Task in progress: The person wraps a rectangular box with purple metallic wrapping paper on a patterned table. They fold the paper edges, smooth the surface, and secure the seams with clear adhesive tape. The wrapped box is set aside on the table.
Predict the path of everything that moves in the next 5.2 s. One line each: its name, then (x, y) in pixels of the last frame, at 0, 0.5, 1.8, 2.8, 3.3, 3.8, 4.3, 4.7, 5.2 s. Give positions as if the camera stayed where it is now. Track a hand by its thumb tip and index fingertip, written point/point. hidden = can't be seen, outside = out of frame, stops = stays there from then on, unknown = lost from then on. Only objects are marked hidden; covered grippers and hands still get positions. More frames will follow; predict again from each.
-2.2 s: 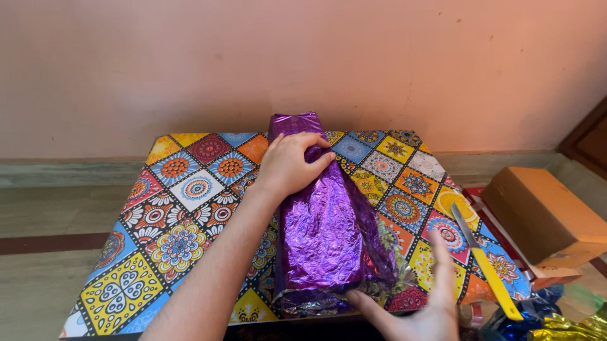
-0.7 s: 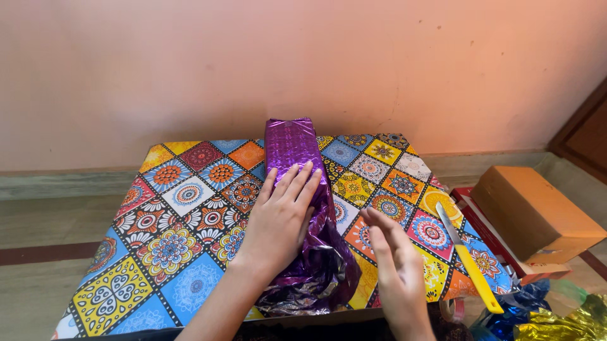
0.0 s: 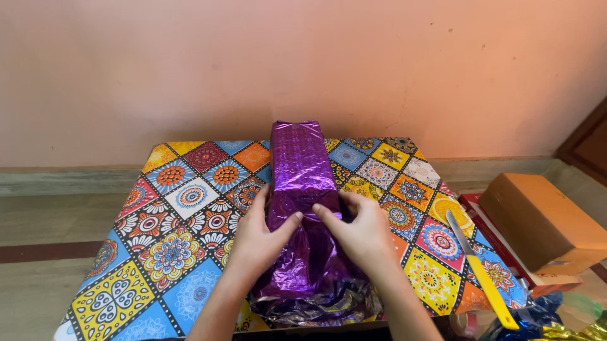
box wrapped in purple metallic paper: (303, 185) (306, 182) (305, 180) (306, 178) (304, 178) (303, 174) (300, 176) stops
left hand: (299, 214)/(273, 181) (301, 214)/(283, 187) (298, 229)/(277, 210) (298, 230)/(277, 211) (301, 230)/(284, 211) (299, 234)/(285, 212) (299, 239)/(293, 213) (300, 255)/(294, 216) (303, 277)/(300, 222)
right hand: (318, 209)/(335, 199) (324, 208)/(336, 204) (311, 221)/(331, 207) (318, 219)/(331, 213) (310, 230)/(320, 213) (319, 222)/(326, 209) (314, 230)/(318, 207) (312, 235)/(314, 210) (318, 242)/(315, 214)

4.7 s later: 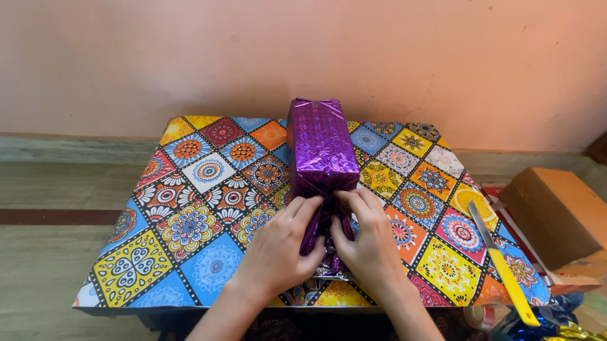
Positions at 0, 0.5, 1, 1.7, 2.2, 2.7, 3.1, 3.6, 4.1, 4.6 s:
box wrapped in purple metallic paper: (322, 157) (323, 156) (321, 155) (322, 156) (325, 155) (326, 155) (323, 158) (318, 152) (313, 145) (320, 154)
left hand: (321, 239)/(318, 199) (324, 261)/(323, 205) (324, 280)/(319, 201) (311, 250)/(319, 227) (317, 216)/(310, 207) (313, 203)/(309, 210) (315, 200)/(306, 209) (312, 178)/(313, 174) (314, 220)/(306, 184) (307, 198)/(303, 184)
right hand: (334, 220)/(338, 194) (340, 227)/(339, 198) (357, 238)/(342, 203) (344, 237)/(335, 222) (343, 221)/(354, 214) (334, 240)/(330, 205) (335, 237)/(325, 207) (325, 229)/(319, 212) (325, 202)/(329, 192) (323, 243)/(341, 218)

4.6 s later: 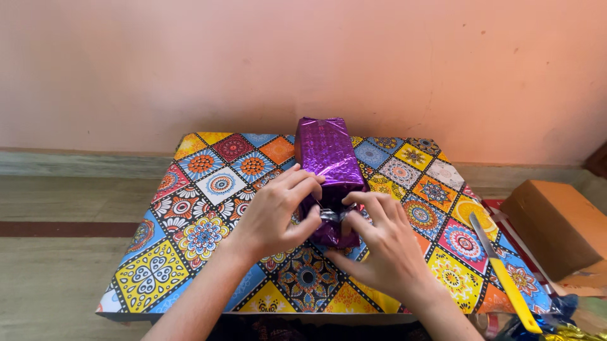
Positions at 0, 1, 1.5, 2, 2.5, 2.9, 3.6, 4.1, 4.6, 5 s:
box wrapped in purple metallic paper: (328, 169) (335, 181) (332, 181) (339, 180) (334, 181) (336, 186) (338, 193) (341, 189) (345, 185) (347, 182)
left hand: (318, 210)/(313, 196) (317, 233)/(291, 194) (328, 241)/(302, 193) (319, 250)/(303, 193) (319, 246)/(309, 208) (313, 233)/(303, 206) (316, 238)/(309, 207) (322, 240)/(316, 211) (323, 240)/(317, 204) (325, 244)/(324, 213)
right hand: (333, 253)/(349, 228) (348, 228)/(377, 197) (341, 236)/(369, 199) (350, 231)/(357, 213) (347, 235)/(356, 214) (376, 231)/(380, 213) (356, 237)/(371, 212) (356, 241)/(367, 211) (367, 240)/(375, 212) (360, 241)/(370, 220)

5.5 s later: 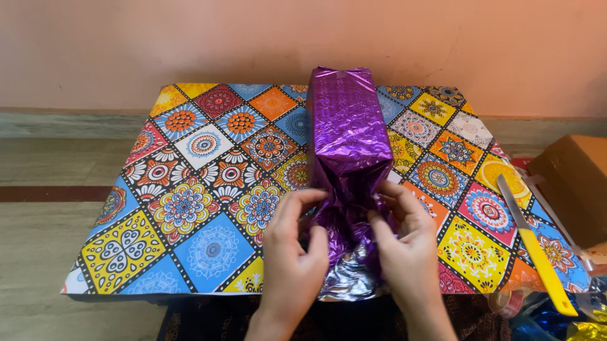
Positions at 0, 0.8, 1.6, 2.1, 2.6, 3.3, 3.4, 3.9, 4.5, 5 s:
box wrapped in purple metallic paper: (349, 144) (357, 162) (362, 174) (354, 149) (348, 144) (354, 150) (354, 149) (355, 142) (353, 139) (351, 137)
left hand: (317, 222)/(321, 191) (341, 276)/(340, 256) (352, 164)/(372, 161) (322, 169)/(340, 109) (334, 154)/(348, 129) (352, 179)/(355, 133) (352, 178)/(355, 130) (345, 180)/(354, 127) stops
right hand: (370, 210)/(373, 180) (373, 310)/(354, 285) (408, 283)/(379, 252) (332, 193)/(349, 143) (333, 206)/(341, 152) (344, 267)/(346, 209) (341, 268)/(344, 216) (423, 162)/(422, 159) (376, 188)/(393, 176) (377, 194)/(391, 190)

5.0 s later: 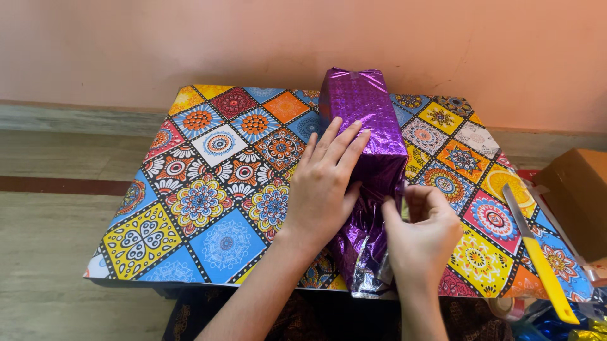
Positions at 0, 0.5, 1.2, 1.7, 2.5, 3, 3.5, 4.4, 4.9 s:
left hand: (357, 181)/(366, 131) (357, 181)/(366, 132) (356, 181)/(366, 131) (371, 202)/(368, 131) (375, 209)/(342, 127) (353, 201)/(347, 178) (364, 200)/(355, 183) (369, 183)/(367, 177) (358, 179)/(361, 168)
right hand: (388, 195)/(401, 193) (372, 215)/(375, 188) (444, 207)/(439, 213) (399, 234)/(407, 215) (376, 197)/(407, 190) (376, 202)/(389, 182) (374, 202)/(382, 185) (391, 190)/(369, 176) (376, 237)/(366, 202)

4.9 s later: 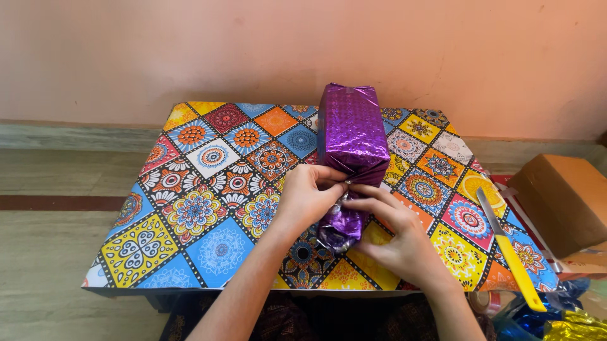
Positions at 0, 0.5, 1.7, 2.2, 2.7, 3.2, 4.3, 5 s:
left hand: (343, 185)/(345, 175) (350, 216)/(349, 190) (341, 186)/(341, 186) (343, 164)/(350, 155) (352, 194)/(348, 166) (345, 178)/(341, 173) (344, 188)/(353, 141) (376, 207)/(382, 148)
right hand: (361, 238)/(350, 205) (363, 213)/(356, 210) (354, 224)/(346, 195) (354, 203)/(353, 190) (362, 183)/(364, 170) (360, 192)/(369, 125) (359, 185)/(358, 146) (384, 189)/(381, 162)

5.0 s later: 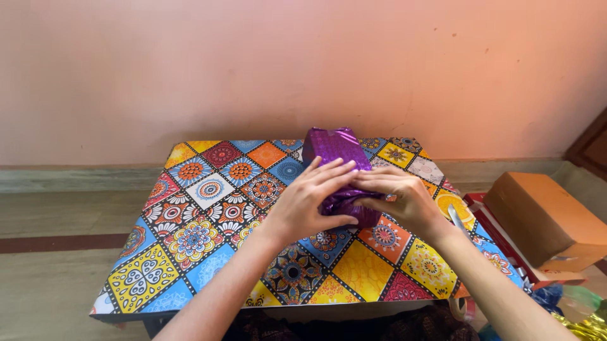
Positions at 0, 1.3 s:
box wrapped in purple metallic paper: (340, 170) (370, 161)
left hand: (354, 222)/(354, 170) (389, 195)/(399, 178)
right hand: (361, 206)/(356, 182) (462, 187)/(463, 193)

